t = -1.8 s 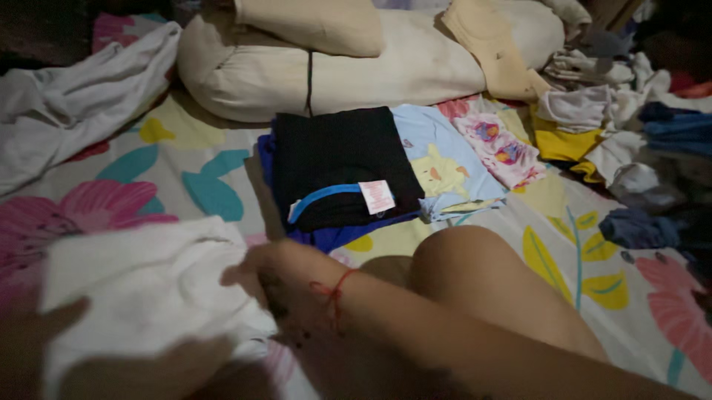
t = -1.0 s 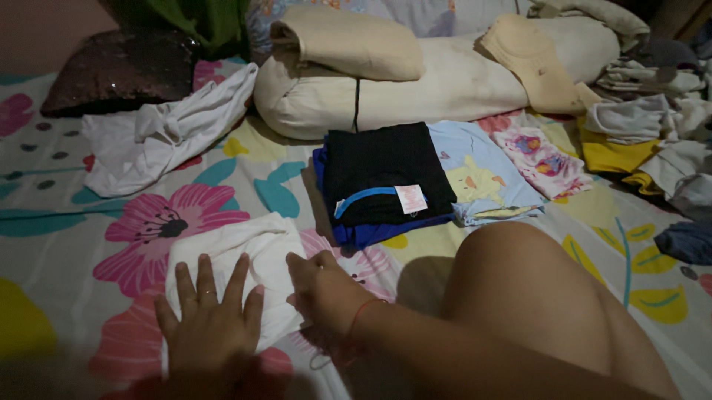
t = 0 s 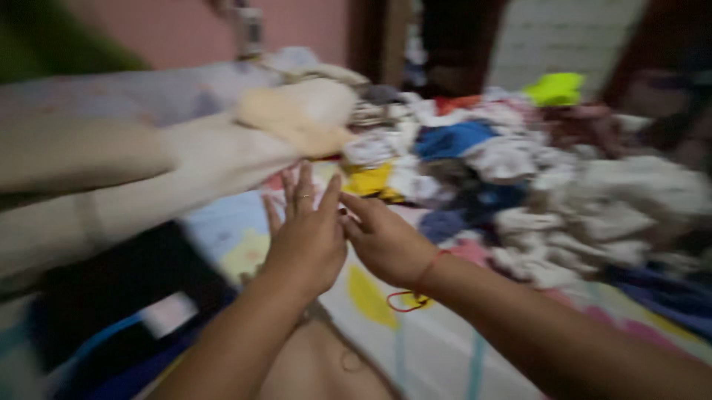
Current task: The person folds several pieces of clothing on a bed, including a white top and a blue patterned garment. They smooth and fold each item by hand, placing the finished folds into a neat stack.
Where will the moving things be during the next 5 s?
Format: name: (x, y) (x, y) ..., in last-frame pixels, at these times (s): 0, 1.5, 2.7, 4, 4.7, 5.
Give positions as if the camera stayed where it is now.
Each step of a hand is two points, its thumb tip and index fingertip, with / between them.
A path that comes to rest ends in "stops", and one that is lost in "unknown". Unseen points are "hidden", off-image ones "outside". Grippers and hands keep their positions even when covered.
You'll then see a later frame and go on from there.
white tank top: (617, 206) (626, 204) (524, 287) (485, 339) (497, 324) (528, 304)
small crumpled off-white garment: (540, 244) hidden hidden (475, 267) (523, 246) (535, 246)
left hand: (336, 226)/(331, 182) (520, 202)/(524, 192) (524, 391)/(543, 375) (411, 370)/(440, 354) (462, 309)/(454, 286) (499, 263)/(491, 247)
right hand: (337, 223)/(327, 207) (541, 274)/(559, 221) (607, 351)/(567, 336) (492, 312)/(486, 271) (505, 290)/(493, 267) (484, 298)/(499, 233)

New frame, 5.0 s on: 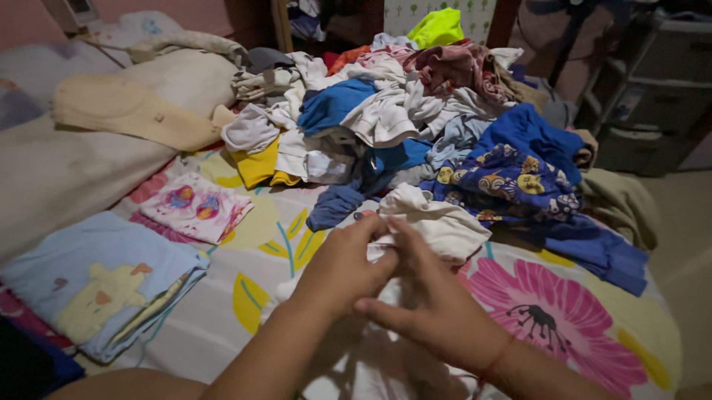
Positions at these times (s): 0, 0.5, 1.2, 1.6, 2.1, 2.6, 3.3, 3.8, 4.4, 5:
white tank top: (373, 356) (393, 311) (402, 324) (370, 305) (383, 341) (423, 206) (409, 334) (413, 250) (417, 293) (413, 298)
left hand: (394, 254)/(388, 234) (427, 220)/(422, 208) (333, 258)/(326, 230) (386, 158)/(392, 153) (290, 316)/(298, 279) (274, 191)/(280, 173) (337, 331)/(334, 314) (328, 245)/(319, 229) (318, 326)/(328, 314) (318, 339)/(346, 300)
right hand: (372, 306)/(387, 221) (455, 226)/(434, 227) (558, 235)/(542, 232) (415, 282)/(411, 213) (475, 319)/(469, 299) (538, 220)/(544, 193) (498, 303)/(503, 282) (520, 239)/(530, 215) (595, 353)/(576, 326) (562, 331)/(565, 295)

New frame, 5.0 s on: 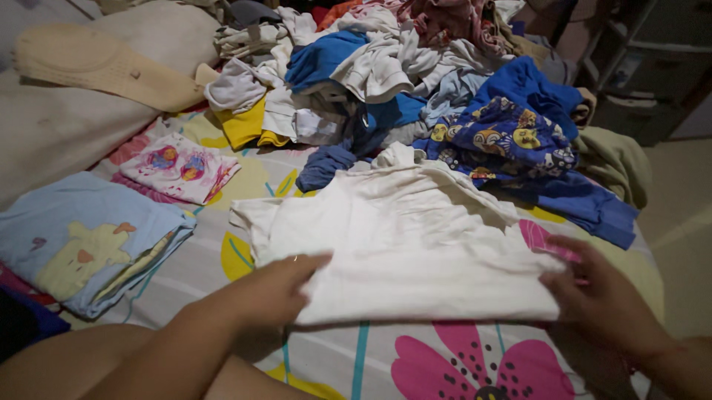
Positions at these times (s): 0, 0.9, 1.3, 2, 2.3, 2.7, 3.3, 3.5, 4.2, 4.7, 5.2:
white tank top: (400, 250) (369, 253) (382, 255) (382, 259) (386, 262) (377, 257) (372, 255) (389, 264) (404, 265) (394, 272) (390, 274)
left hand: (306, 291)/(333, 253) (144, 278)/(138, 285) (302, 264)/(286, 264) (307, 299)/(304, 286) (302, 321)/(308, 313) (366, 292)/(375, 263) (394, 301)/(350, 264) (386, 256)/(355, 233) (353, 169)/(349, 190) (368, 171)/(362, 198) (357, 181)/(355, 206)
right hand: (544, 277)/(549, 243) (529, 282)/(533, 247) (553, 273)/(546, 250) (545, 290)/(558, 249) (553, 299)/(557, 263) (452, 315)/(442, 259) (513, 320)/(501, 275) (506, 245)/(514, 219) (496, 213)/(480, 208) (491, 242)/(468, 228) (493, 244)/(475, 231)

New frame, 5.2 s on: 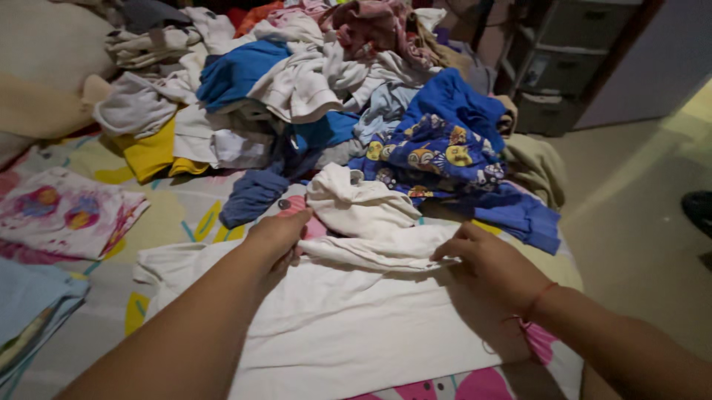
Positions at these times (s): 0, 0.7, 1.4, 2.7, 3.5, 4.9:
white tank top: (350, 311) (344, 311) (339, 318) (314, 321) (297, 323) (325, 320)
left hand: (308, 208)/(307, 236) (308, 247)/(305, 253) (262, 250)/(264, 222) (270, 271)/(262, 241) (142, 239)/(137, 231) (277, 298)/(276, 297)
right hand: (455, 269)/(436, 257) (469, 273)/(466, 253) (486, 245)/(450, 217) (401, 290)/(394, 249) (447, 276)/(443, 241) (476, 274)/(473, 262)

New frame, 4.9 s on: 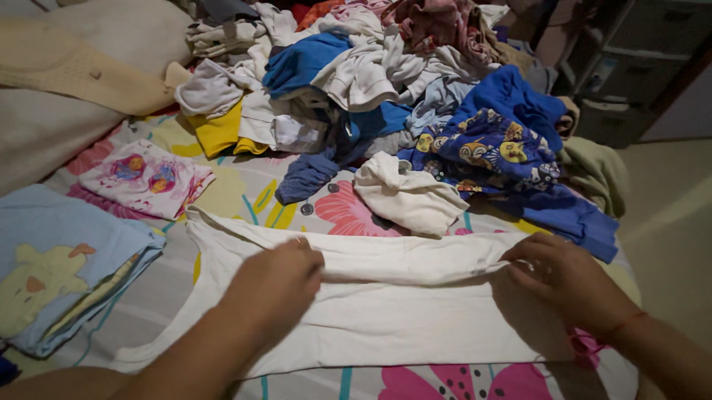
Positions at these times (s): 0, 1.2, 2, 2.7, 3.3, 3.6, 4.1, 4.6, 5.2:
white tank top: (356, 300) (342, 297) (316, 300) (326, 304) (280, 298) (283, 295) (280, 294) (302, 287) (296, 290)
left hand: (314, 275)/(312, 274) (219, 208)/(209, 203) (387, 283)/(357, 245) (448, 337)/(395, 274) (441, 362)/(404, 304) (407, 365)/(386, 344) (356, 280)/(340, 245) (207, 209)/(195, 184) (199, 213)/(200, 204)
right hand: (508, 269)/(506, 257) (501, 235)/(510, 232) (484, 280)/(485, 245) (485, 257)/(481, 252) (322, 266)/(325, 266) (370, 245)/(360, 239) (356, 301)/(354, 257) (266, 342)/(248, 302) (150, 367)/(137, 336)

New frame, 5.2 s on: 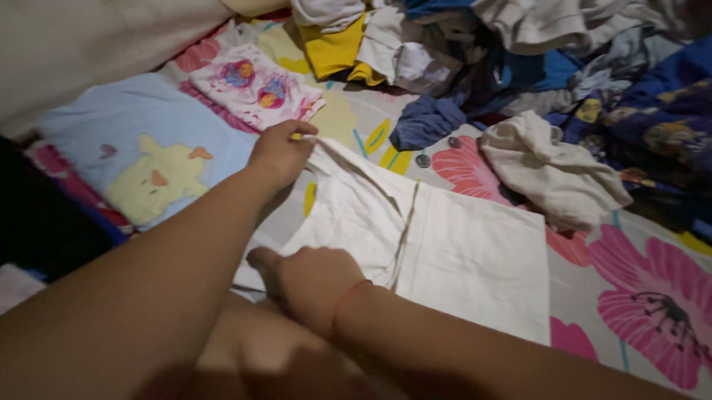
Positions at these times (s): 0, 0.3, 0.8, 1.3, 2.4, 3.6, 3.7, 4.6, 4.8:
white tank top: (406, 250) (421, 249) (472, 280) (475, 276) (481, 270) (479, 271) (484, 273) (137, 255) outside
left hand: (313, 139)/(313, 131) (332, 118)/(334, 92) (574, 172)/(577, 165) (540, 223)/(552, 199) (502, 268)/(501, 214) (457, 225)/(456, 227) (470, 227)/(470, 213) outside/(7, 91) outside
right hand: (269, 292)/(256, 256) (285, 245)/(298, 227) (549, 281)/(544, 293) (495, 346)/(506, 318) (547, 229)/(544, 238) (539, 264)/(547, 252) (538, 257)/(530, 258) (287, 95)/(206, 154) outside

